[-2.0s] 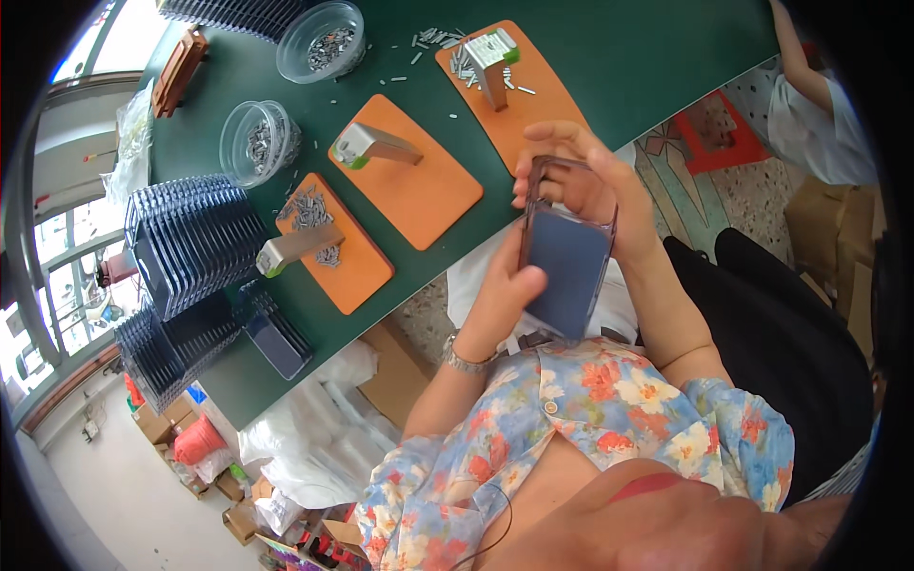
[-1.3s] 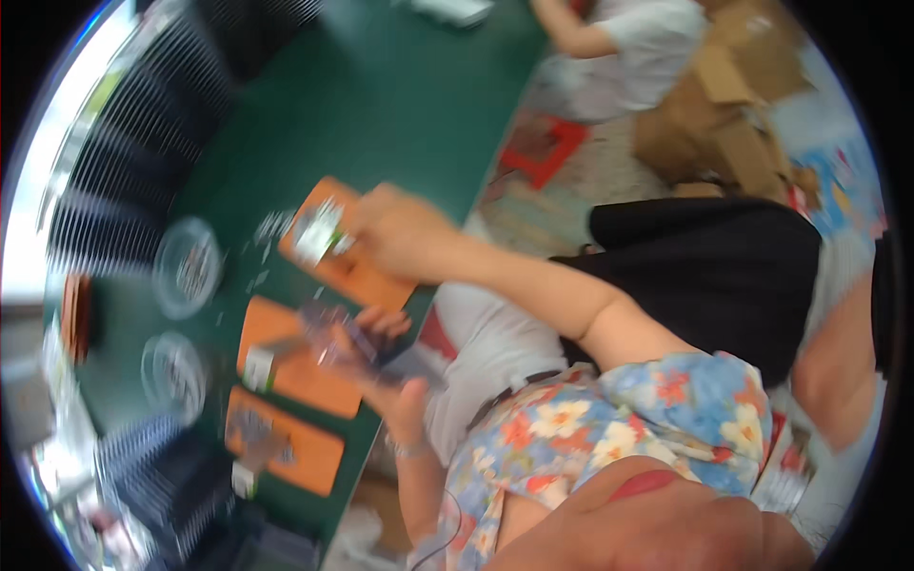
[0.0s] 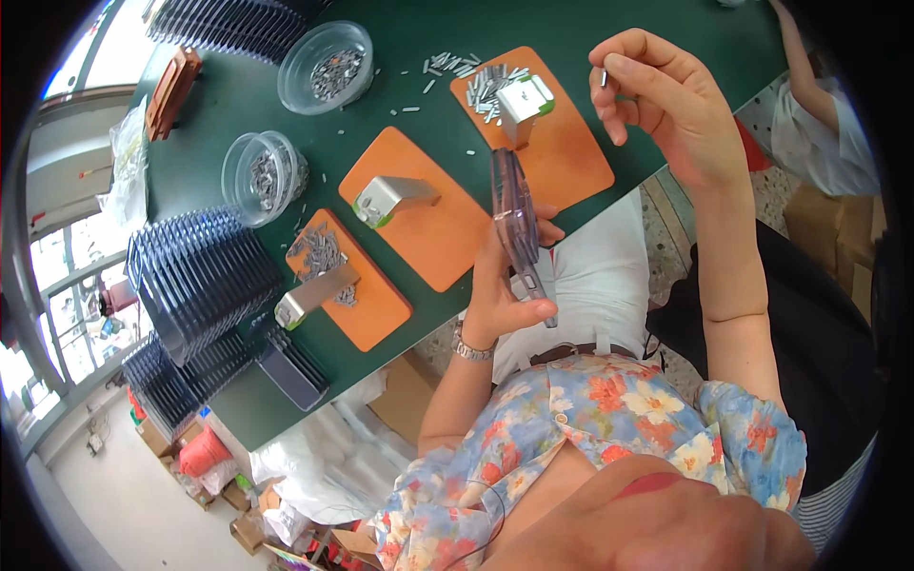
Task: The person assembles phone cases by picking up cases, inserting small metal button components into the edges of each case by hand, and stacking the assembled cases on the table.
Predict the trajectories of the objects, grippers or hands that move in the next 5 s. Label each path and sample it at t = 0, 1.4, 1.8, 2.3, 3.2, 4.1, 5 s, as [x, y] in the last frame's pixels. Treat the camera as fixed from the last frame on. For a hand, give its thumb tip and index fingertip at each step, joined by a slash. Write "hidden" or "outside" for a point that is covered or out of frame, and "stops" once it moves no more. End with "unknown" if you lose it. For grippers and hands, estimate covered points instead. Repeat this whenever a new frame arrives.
clear phone case with dark blue back: [520, 228] [606, 195] [572, 152] [572, 138] [462, 354] [271, 378] [282, 383]
clear phone case with dark blue back: [157, 303] [157, 303] [157, 303] [157, 303] [157, 303] hidden [108, 291]
left hand: [557, 314]/[528, 197] [614, 240]/[582, 167] [578, 161]/[569, 141] [567, 135]/[558, 121] [452, 448]/[386, 461] [274, 398]/[234, 411] [138, 288]/[100, 310]
right hand: [617, 61]/[594, 66] [602, 54]/[523, 34] [473, 45]/[489, 70] [448, 27]/[474, 53] [425, 428]/[431, 432] [522, 325]/[494, 327] [592, 83]/[578, 78]

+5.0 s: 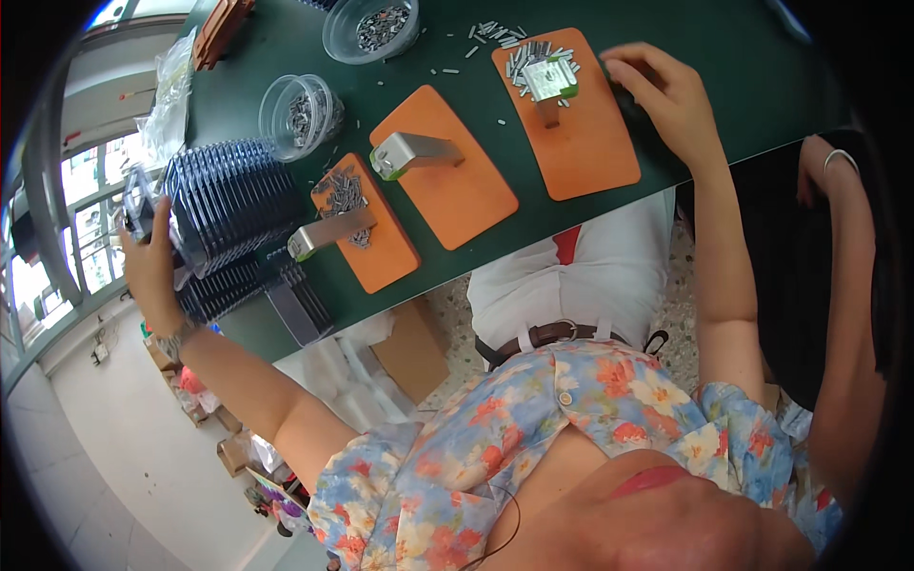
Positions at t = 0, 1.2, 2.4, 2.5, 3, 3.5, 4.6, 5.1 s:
clear phone case with dark blue back: [140, 204] [520, 219] [504, 234] [506, 238] [519, 261] [618, 180] [561, 116] [528, 362]
small metal button: hidden [585, 127] [494, 80] [495, 80] hidden hidden hidden hidden
left hand: [168, 204]/[129, 221] [516, 292]/[509, 182] [492, 302]/[484, 196] unknown
right hand: [618, 74]/[605, 68] [594, 138]/[596, 142] [499, 75]/[500, 80] [500, 80]/[503, 82] [586, 85]/[542, 79] [589, 33]/[625, 84] [461, 17]/[504, 35] [699, 383]/[373, 189]

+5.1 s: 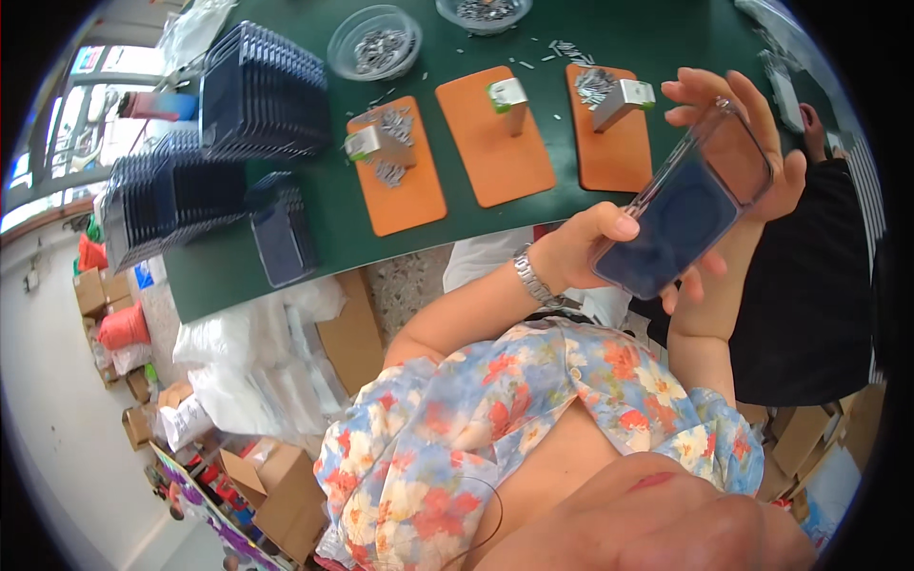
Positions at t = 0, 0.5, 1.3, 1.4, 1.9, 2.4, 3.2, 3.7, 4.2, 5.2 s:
clear phone case with dark blue back: [683, 203] [483, 191] [460, 138] [458, 139] [464, 141] [484, 130] [335, 246] [294, 225] [301, 209] [312, 196]
left hand: [630, 219]/[704, 225] [530, 253]/[463, 165] [485, 172]/[454, 124] [483, 170]/[454, 123] [476, 160]/[466, 128] [497, 138]/[493, 123] [380, 284]/[342, 174] [313, 260]/[295, 196] [313, 229]/[304, 184] [321, 213]/[307, 171]
right hand: [782, 143]/[713, 70] [494, 86]/[451, 87] [475, 59]/[479, 67] [469, 63]/[479, 69] [459, 77]/[476, 79] [467, 58]/[489, 74] [350, 130]/[339, 123] [311, 153]/[306, 148] [281, 156]/[290, 149] [279, 161]/[290, 156]

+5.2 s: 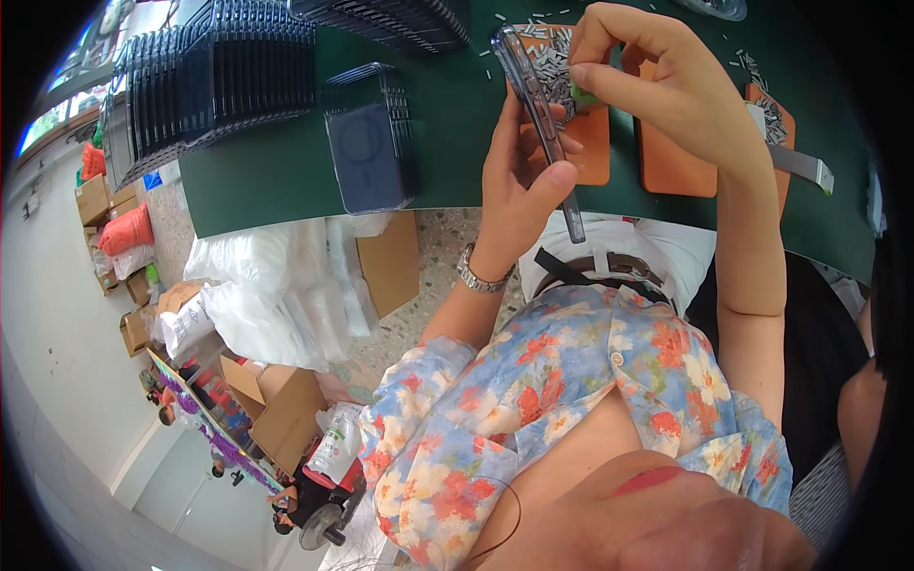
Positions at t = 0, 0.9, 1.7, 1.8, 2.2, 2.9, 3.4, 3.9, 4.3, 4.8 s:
clear phone case with dark blue back: [540, 128] [576, 134] [479, 141] [483, 139] [437, 162] [475, 139] [456, 163] [500, 147] [509, 137] [560, 117]
small metal button: hidden hidden hidden hidden hidden [696, 109] [643, 91] hidden hidden hidden
left hand: [573, 169]/[517, 82] [583, 128]/[579, 109] [576, 155]/[535, 77] [594, 156]/[547, 76] [642, 184]/[583, 83] [575, 204]/[534, 93] [565, 330]/[474, 71] [598, 294]/[502, 81] [558, 231]/[528, 92] [581, 130]/[561, 86]
right hand: [588, 75]/[605, 77] [574, 31]/[617, 60] [626, 41]/[623, 29] [628, 40]/[624, 27] [680, 57]/[682, 50] [715, 119]/[685, 115] [663, 98]/[660, 91] [628, 80]/[627, 74] [602, 71]/[605, 65] [601, 41]/[592, 53]

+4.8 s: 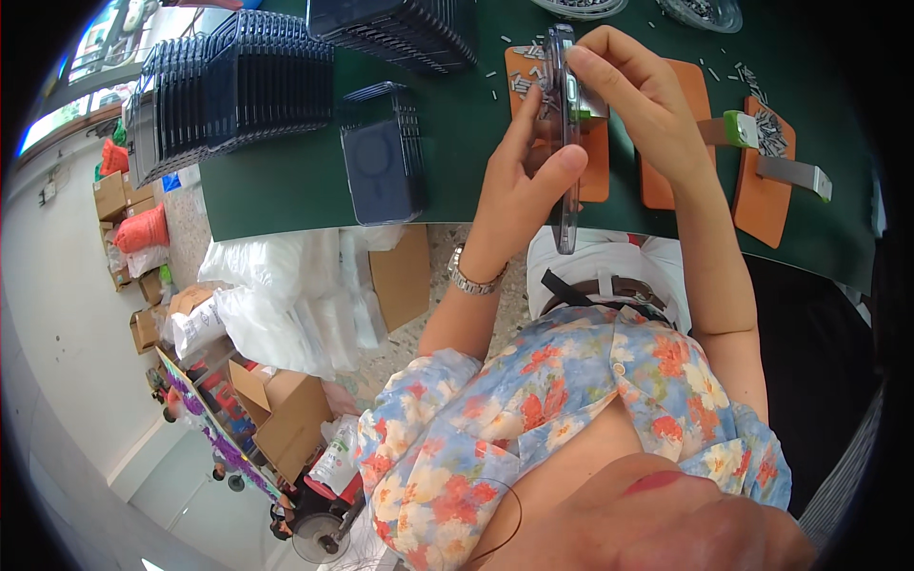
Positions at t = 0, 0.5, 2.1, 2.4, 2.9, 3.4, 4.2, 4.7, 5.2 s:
clear phone case with dark blue back: [564, 136] [565, 139] [369, 169] stops
clear phone case with dark blue back: hidden hidden hidden hidden [439, 106] [523, 148] [546, 144] [573, 150] [569, 144]
left hand: [564, 143]/[554, 104] [575, 125]/[552, 96] [437, 53]/[283, 32] outside [540, 142]/[423, 39] [534, 195]/[489, 123] [545, 193]/[495, 112] [574, 160]/[540, 110] [590, 152]/[550, 99]
right hand: [582, 60]/[576, 72] [564, 40]/[591, 62] [720, 155]/[701, 157] [715, 158]/[698, 163] [670, 107]/[645, 94] [575, 93]/[570, 92] [540, 92]/[550, 98] [546, 52]/[578, 68] [577, 41]/[598, 60]

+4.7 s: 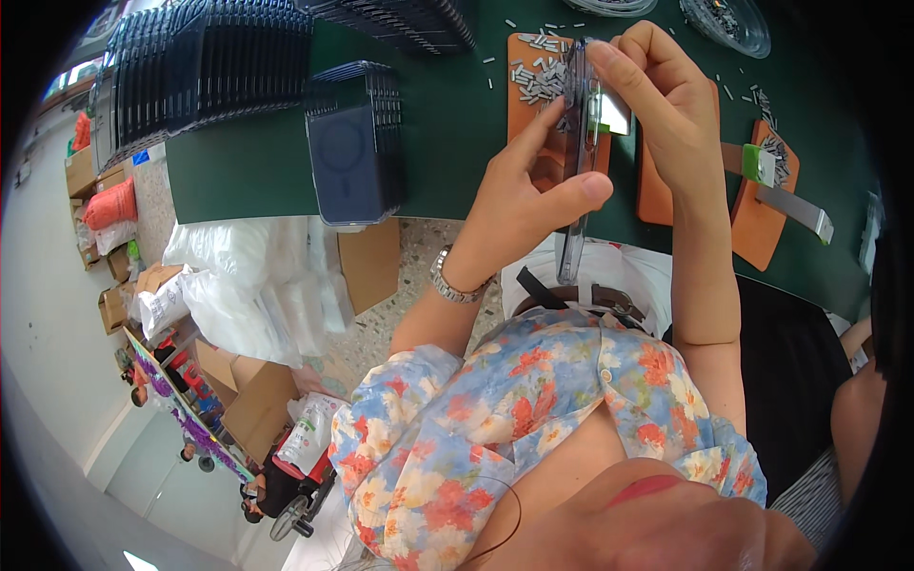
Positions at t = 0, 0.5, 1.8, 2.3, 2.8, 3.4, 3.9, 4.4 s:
clear phone case with dark blue back: [578, 154] [598, 143] [527, 158] [528, 166] [589, 140] [612, 142] [707, 262] [746, 235]
left hand: [608, 192]/[562, 114] [625, 183]/[574, 103] [559, 223]/[529, 112] [558, 214]/[536, 120] [611, 164]/[576, 107] [635, 161]/[599, 110] [736, 366]/[669, 151] [763, 310]/[732, 191]
right hand: [599, 56]/[631, 81] [636, 50]/[652, 76] [641, 93]/[634, 101] [587, 110]/[609, 116] [617, 63]/[616, 74] [628, 62]/[674, 97] [807, 256]/[824, 247] [811, 228]/[823, 220]

